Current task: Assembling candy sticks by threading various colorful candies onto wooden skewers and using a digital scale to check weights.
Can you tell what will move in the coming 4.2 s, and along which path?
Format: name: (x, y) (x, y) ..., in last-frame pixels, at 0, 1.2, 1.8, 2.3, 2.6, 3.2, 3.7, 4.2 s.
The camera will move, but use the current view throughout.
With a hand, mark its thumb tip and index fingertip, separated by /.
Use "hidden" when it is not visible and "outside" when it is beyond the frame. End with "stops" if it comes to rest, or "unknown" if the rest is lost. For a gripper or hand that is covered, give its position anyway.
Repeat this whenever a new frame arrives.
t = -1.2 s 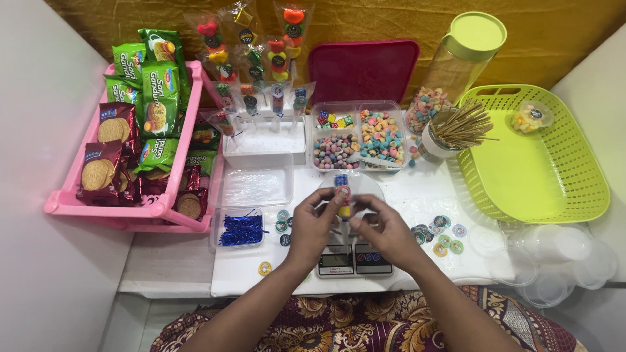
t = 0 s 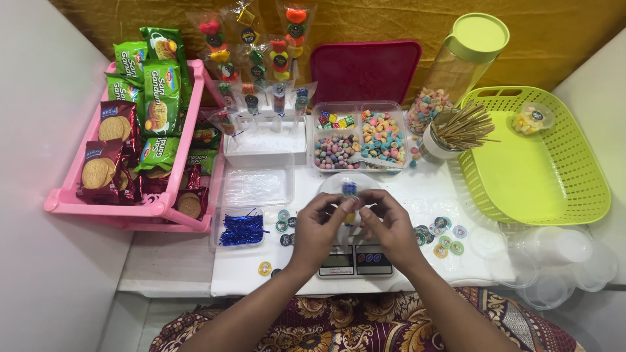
wrapped candy skewer with blue, red and yellow candies: (350, 205) (361, 213) (361, 213) (361, 213) (361, 212) (361, 213) (361, 214) (358, 210)
left hand: (351, 202)/(353, 200) (354, 208)/(361, 215) (356, 209)/(361, 211) (356, 210)/(362, 211) (355, 210)/(361, 209) (353, 208)/(348, 188) (355, 212)/(361, 201) (351, 207)/(358, 192)
right hand: (363, 209)/(358, 198) (372, 204)/(368, 208) (367, 209)/(366, 207) (373, 205)/(378, 206) (375, 202)/(379, 205) (372, 203)/(368, 204) (373, 204)/(367, 205) (370, 208)/(366, 201)

